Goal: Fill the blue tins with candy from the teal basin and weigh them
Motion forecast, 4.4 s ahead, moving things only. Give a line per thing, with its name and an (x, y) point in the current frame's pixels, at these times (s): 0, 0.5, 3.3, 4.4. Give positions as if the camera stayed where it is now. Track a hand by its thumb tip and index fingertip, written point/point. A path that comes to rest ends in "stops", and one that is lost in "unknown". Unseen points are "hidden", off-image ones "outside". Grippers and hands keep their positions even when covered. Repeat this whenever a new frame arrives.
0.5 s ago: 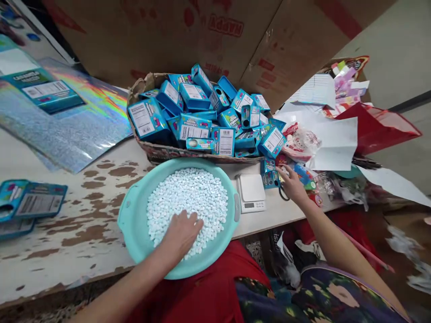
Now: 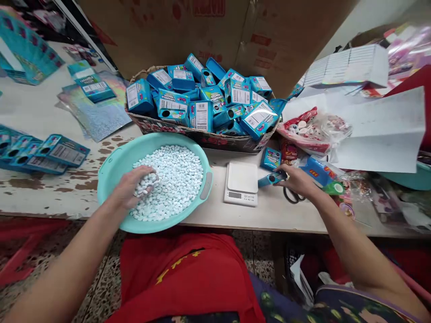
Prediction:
blue tin with round opening: (271, 179) (285, 181) hidden (174, 176)
left hand: (153, 172)/(154, 173) (141, 171)/(148, 174) (188, 184)/(183, 173) (129, 146)/(137, 153)
right hand: (274, 183)/(275, 173) (292, 183)/(300, 176) unknown

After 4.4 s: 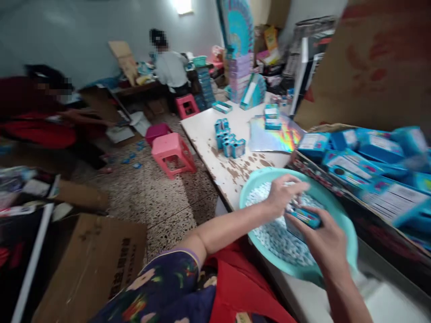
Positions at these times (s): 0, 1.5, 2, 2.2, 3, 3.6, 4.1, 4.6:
blue tin with round opening: (302, 220) (324, 225) (304, 218) (292, 216) (315, 223) (310, 231) outside outside
left hand: (309, 181)/(299, 185) (284, 220)/(279, 209) (302, 185)/(294, 192) (304, 176)/(297, 183) (342, 193)/(321, 205) (269, 210)/(271, 199) (271, 213)/(268, 208) (279, 233)/(272, 222)
right hand: (286, 210)/(295, 205) (317, 223)/(331, 218) (300, 217)/(311, 212) (287, 212)/(298, 208) (299, 213)/(308, 210) (307, 227)/(320, 220) outside outside

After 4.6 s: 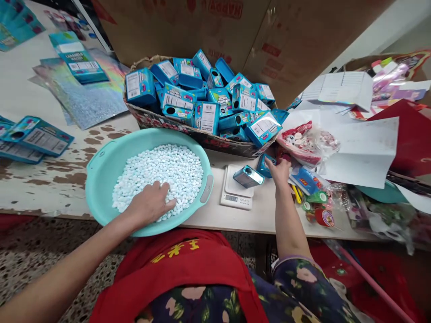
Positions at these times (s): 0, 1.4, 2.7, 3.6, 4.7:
blue tin with round opening: (248, 177) (249, 176) (248, 176) (249, 180) (196, 164)
blue printed tin lid: (266, 165) (211, 218) stops
left hand: (173, 199)/(165, 194) (173, 176)/(172, 172) (153, 166)/(157, 168) (138, 174)/(148, 172) (169, 159)/(181, 160)
right hand: (265, 158)/(277, 159) (247, 177)/(254, 172) (244, 177)/(253, 171) (283, 187)/(272, 183) (199, 173)/(187, 168)

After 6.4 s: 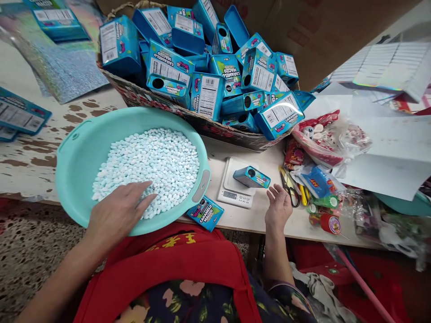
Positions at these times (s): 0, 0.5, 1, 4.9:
blue tin with round opening: (252, 178) (252, 177) (252, 177) (232, 214)
blue printed tin lid: (205, 213) (205, 213) (205, 213) (235, 209)
left hand: (153, 196)/(151, 184) (148, 195)/(150, 196) (126, 169)/(138, 174) (108, 194)/(89, 163)
right hand: (284, 191)/(278, 187) (278, 187)/(271, 183) (260, 187)/(266, 172) (225, 225)/(248, 204)

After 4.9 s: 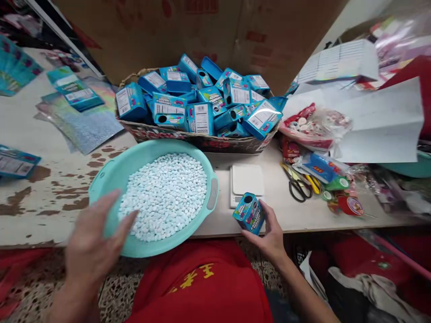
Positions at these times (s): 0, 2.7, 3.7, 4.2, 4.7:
teal basin of candy: (154, 196) (154, 196) (114, 190) (106, 189) (106, 189)
white creased paper sheet: (380, 124) (352, 202) (223, 208) (206, 222) (202, 213)
left hand: (135, 214)/(118, 189) (170, 225)/(171, 215) (85, 223)/(69, 220) unknown
right hand: (244, 226)/(260, 199) (421, 221)/outside (267, 202)/(266, 192) (234, 202)/(234, 199) (292, 178)/(291, 172)

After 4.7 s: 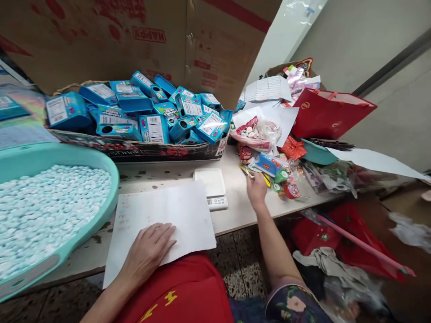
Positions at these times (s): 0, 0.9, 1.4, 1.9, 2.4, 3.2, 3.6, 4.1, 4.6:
white creased paper sheet: (162, 226) (159, 227) (153, 234) (161, 228) (165, 224) stops
slim silver pen: (247, 172) (219, 206) (180, 248) (207, 208) (173, 205) (173, 205) (174, 206) (175, 205) (187, 201)
left hand: (170, 239)/(175, 228) (174, 248)/(178, 234) (153, 266)/(156, 277) (97, 275)/(105, 280) (142, 242)/(141, 241) (139, 242)/(140, 242) (139, 242)/(141, 240) (140, 242)/(141, 240) (123, 247)/(134, 236)
right hand: (247, 178)/(247, 173) (212, 212)/(216, 209) (158, 258)/(163, 260) (193, 204)/(198, 202) (156, 204)/(163, 205) (157, 207)/(163, 210) (158, 206)/(163, 211) (159, 206)/(165, 210) (167, 203)/(173, 203)

